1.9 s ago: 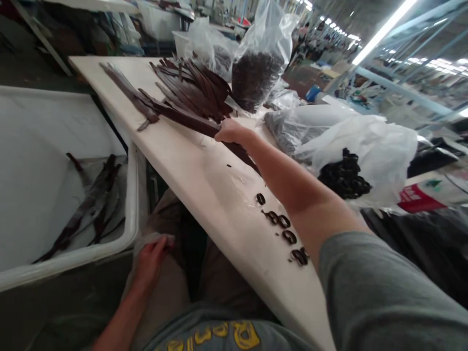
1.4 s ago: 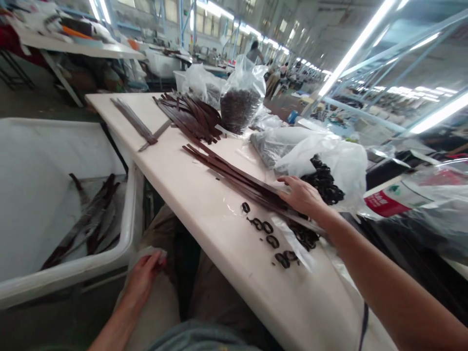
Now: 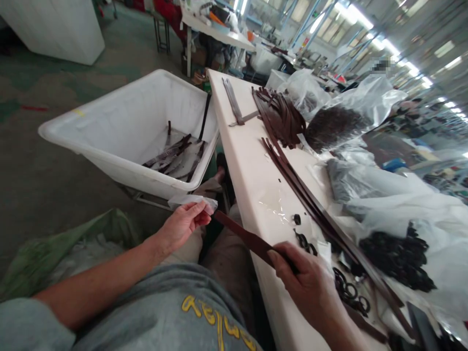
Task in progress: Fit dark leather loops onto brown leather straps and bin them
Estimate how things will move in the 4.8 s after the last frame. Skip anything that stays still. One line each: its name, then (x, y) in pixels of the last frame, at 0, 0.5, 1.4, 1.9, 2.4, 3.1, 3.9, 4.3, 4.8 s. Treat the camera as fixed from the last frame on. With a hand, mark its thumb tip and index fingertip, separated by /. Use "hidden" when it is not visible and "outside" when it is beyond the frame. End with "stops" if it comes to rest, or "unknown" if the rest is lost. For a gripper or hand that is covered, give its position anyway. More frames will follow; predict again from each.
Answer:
brown leather strap: (289, 265) (282, 263) (273, 245) (249, 234) (233, 225) (232, 218) (236, 222) (285, 255) outside
clear plastic sleeve: (193, 202) (204, 207) (216, 203) (210, 190) (212, 181) (204, 177) (228, 201) (259, 228) (393, 330)
left hand: (206, 202)/(208, 208) (210, 208)/(211, 213) (236, 220)/(233, 220) (235, 224)/(238, 219) (215, 188)/(223, 185) (225, 195)/(230, 191) (231, 198)/(238, 196) (218, 168)/(226, 161) (277, 229)/(275, 219)
right hand: (269, 250)/(271, 262) (260, 246)/(261, 256) (259, 242)/(259, 244) (248, 236)/(251, 253) (227, 223)/(227, 235) (228, 222)/(228, 235) (233, 222)/(228, 227) (291, 273)/(294, 289) outside

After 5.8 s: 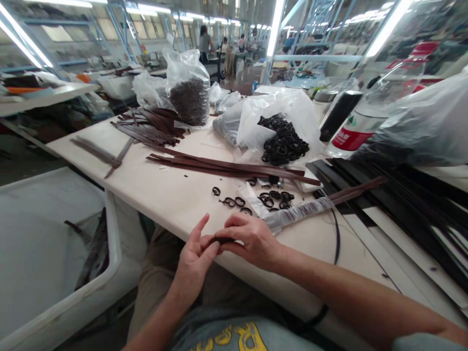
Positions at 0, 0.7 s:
left hand: (218, 240)/(206, 216) (217, 245)/(217, 235)
right hand: (217, 246)/(214, 237) (219, 245)/(220, 245)

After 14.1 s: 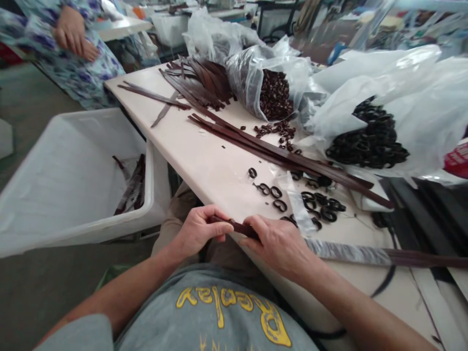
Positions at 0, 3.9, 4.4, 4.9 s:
brown leather strap: (362, 255) (328, 215) (296, 228) (258, 244)
clear plastic sleeve: (350, 253) (314, 216) (276, 218) (235, 220)
small dark leather loop: (230, 223) hidden hidden (319, 324)
left hand: (236, 230)/(230, 225) (204, 241)/(208, 232) (205, 274)/(213, 240) (218, 227)/(222, 228)
right hand: (241, 237)/(248, 235) (289, 197)/(271, 193) unknown

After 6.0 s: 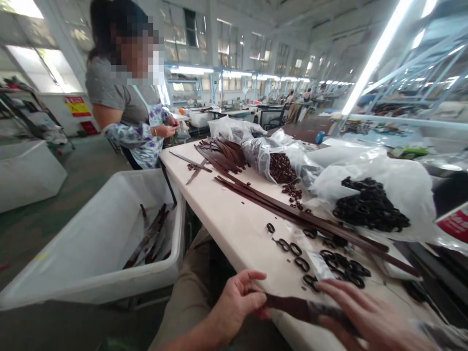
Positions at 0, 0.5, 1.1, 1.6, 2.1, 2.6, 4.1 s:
brown leather strap: (366, 330) (378, 321) (400, 315) (409, 309) (430, 288) (414, 281) (425, 302)
clear plastic sleeve: (344, 320) (366, 323) (374, 320) (382, 319) (412, 298) (405, 297) (398, 303)
left hand: (269, 296)/(264, 278) (268, 310)/(263, 273) (263, 323)/(270, 316) (270, 300)/(277, 297) (278, 241)/(279, 243) (241, 236)/(246, 224) (293, 266)/(286, 260)
right hand: (309, 317)/(302, 289) (271, 315)/(265, 302) (276, 322)/(279, 329) (290, 309)/(293, 318) (334, 274)/(335, 285) (328, 276)/(324, 281) (311, 284)/(308, 289)

